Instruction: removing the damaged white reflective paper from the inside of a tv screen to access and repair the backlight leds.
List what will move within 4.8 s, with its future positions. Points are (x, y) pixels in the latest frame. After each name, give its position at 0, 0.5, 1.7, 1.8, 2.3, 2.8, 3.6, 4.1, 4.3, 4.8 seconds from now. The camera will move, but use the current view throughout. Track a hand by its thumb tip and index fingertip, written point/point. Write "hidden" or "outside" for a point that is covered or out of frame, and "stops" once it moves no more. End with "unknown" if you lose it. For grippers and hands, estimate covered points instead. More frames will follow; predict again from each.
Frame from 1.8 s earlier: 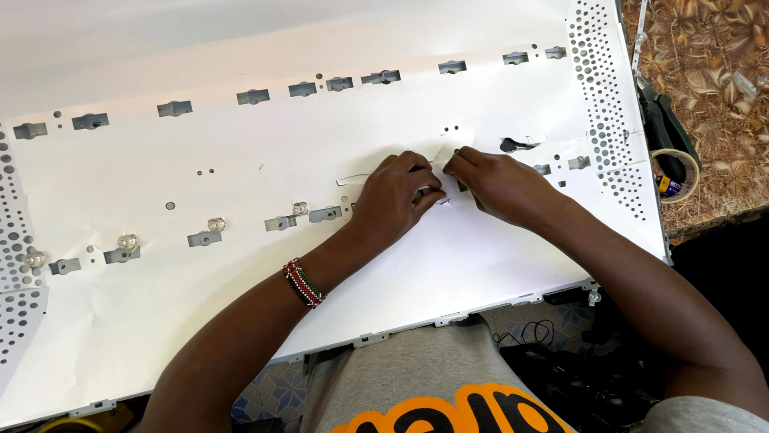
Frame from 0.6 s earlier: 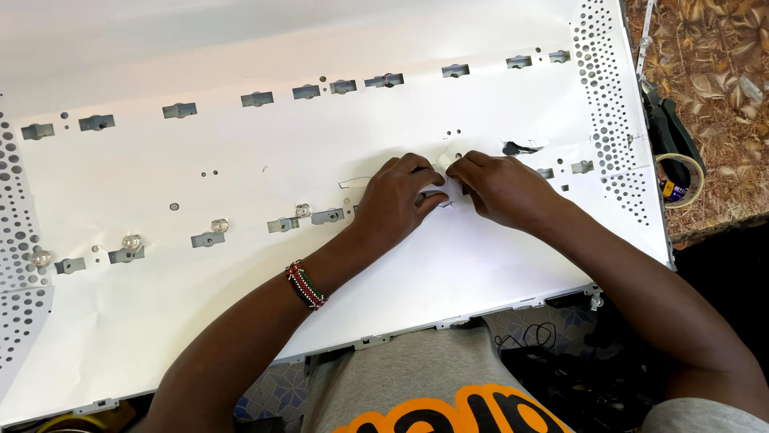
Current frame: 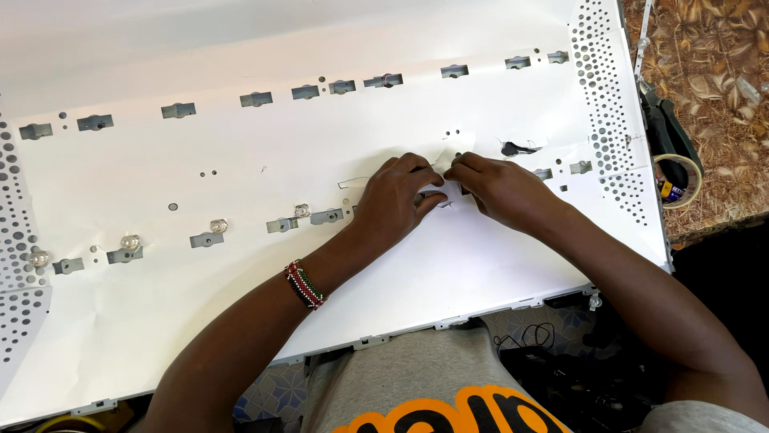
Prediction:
left hand: (438, 197)/(438, 182) (438, 197)/(439, 182) (445, 182)/(446, 170) (444, 182)/(446, 171) (446, 179)/(449, 171) (445, 180)/(451, 173) (446, 183)/(450, 176) (448, 180)/(451, 175) stops
right hand: (472, 188)/(453, 182) (471, 184)/(458, 179) (475, 175)/(465, 176) (476, 173)/(466, 174) (474, 177)/(464, 179) (475, 185)/(464, 181) (485, 192)/(476, 185) (469, 202)/(467, 193) (457, 205)/(460, 199) (461, 209)/(459, 204)

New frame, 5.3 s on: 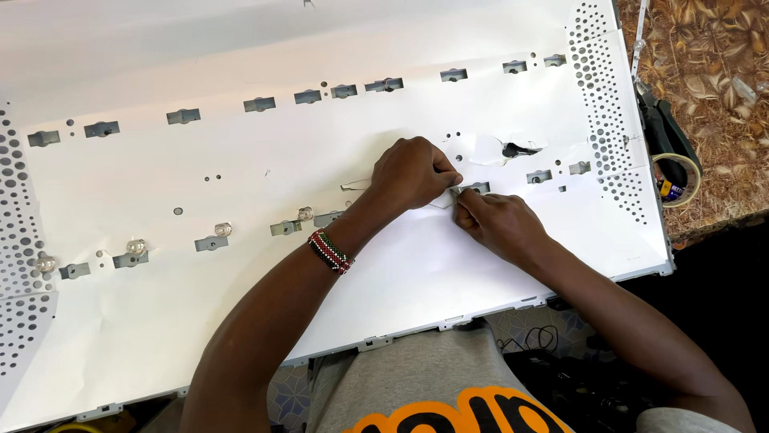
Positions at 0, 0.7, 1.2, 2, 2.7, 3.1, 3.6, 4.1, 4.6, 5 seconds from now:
small white paper scrap: hidden hidden hidden (456, 180) (502, 218) (557, 204) hidden hidden hidden hidden
left hand: (450, 176)/(450, 174) (449, 177)/(450, 175) (450, 180)/(450, 174) (446, 178)/(450, 171) (491, 218)/(495, 209) (503, 206)/(507, 200) (443, 171)/(433, 167) (448, 169)/(433, 169) stops
right hand: (469, 211)/(466, 207) (462, 208)/(462, 205) (472, 205)/(464, 197) (490, 183)/(480, 180) (512, 218)/(503, 199) (569, 195)/(569, 189) (583, 173)/(579, 170) (479, 201)/(469, 187) (479, 198)/(470, 190) (470, 209)/(461, 201)

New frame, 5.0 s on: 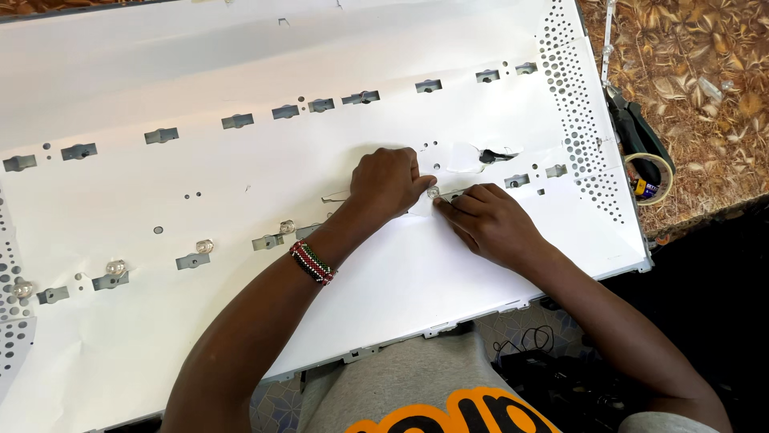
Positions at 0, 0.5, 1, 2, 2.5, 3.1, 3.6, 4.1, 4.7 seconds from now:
left hand: (426, 177)/(409, 181) (417, 193)/(410, 183) (412, 198)/(415, 207) (424, 198)/(417, 204) (417, 200)/(415, 200) stops
right hand: (449, 216)/(440, 208) (448, 218)/(438, 209) (449, 217)/(435, 207) (449, 216)/(436, 207) (453, 209)/(445, 199) (440, 204)/(438, 201) (440, 206)/(439, 202) (439, 208)/(438, 201) (448, 205)/(444, 199)

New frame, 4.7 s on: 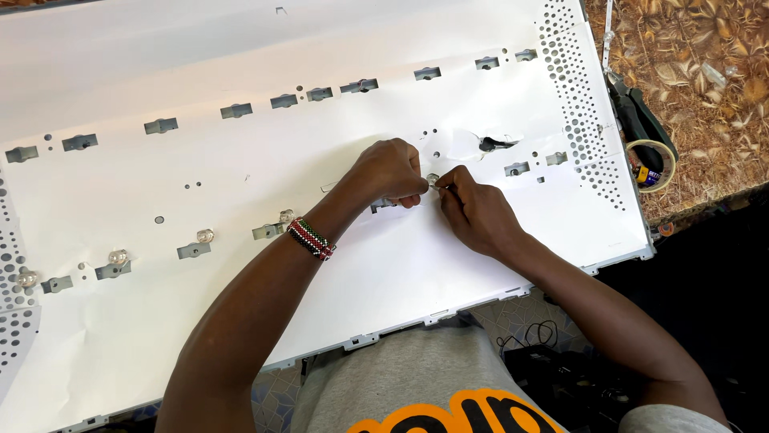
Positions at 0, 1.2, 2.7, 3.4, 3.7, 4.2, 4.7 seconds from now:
right hand: (448, 194)/(443, 187) (444, 202)/(441, 199) (443, 201)/(440, 194) (440, 210)/(439, 205) (456, 197)/(454, 191) stops

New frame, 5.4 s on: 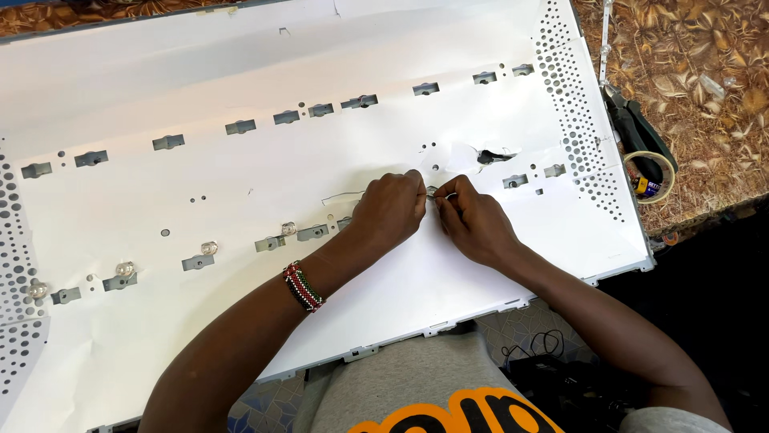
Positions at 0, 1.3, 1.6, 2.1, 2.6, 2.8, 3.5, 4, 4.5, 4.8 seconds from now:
left hand: (414, 194)/(412, 203) (430, 182)/(425, 182) stops
right hand: (446, 203)/(442, 201) (465, 221)/(444, 205) (468, 214)/(446, 201) (466, 205)/(453, 200) (458, 196)/(450, 194) (460, 194)/(453, 195) (470, 198)/(450, 188) (464, 218)/(440, 197) stops

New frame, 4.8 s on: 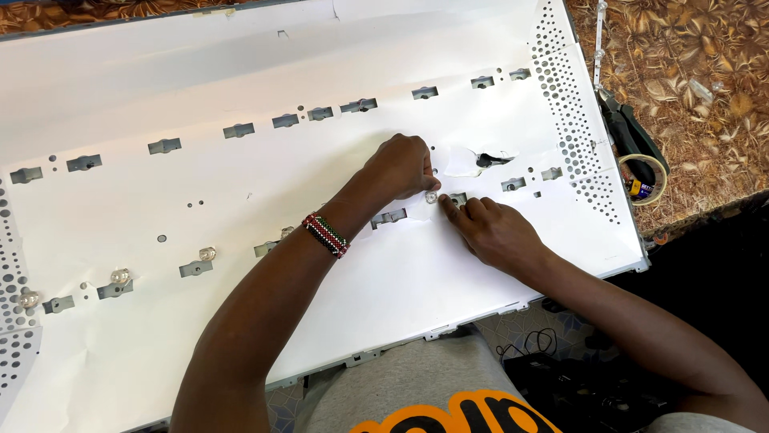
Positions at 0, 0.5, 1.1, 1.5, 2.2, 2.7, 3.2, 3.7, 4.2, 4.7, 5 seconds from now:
left hand: (429, 181)/(426, 179) (417, 186)/(421, 184) (417, 200)/(419, 182) (416, 196)/(419, 182) (438, 197)/(436, 185) (489, 186)/(487, 175) (488, 188)/(498, 165) stops
right hand: (466, 221)/(444, 202) (465, 217)/(445, 203) (452, 229)/(435, 217) (465, 238)/(441, 212) (594, 243)/(579, 216) (531, 197)/(524, 193) (521, 181)/(515, 177) (517, 186)/(514, 182) (515, 185)/(511, 182) (525, 181)/(519, 177) (520, 177)/(511, 175)

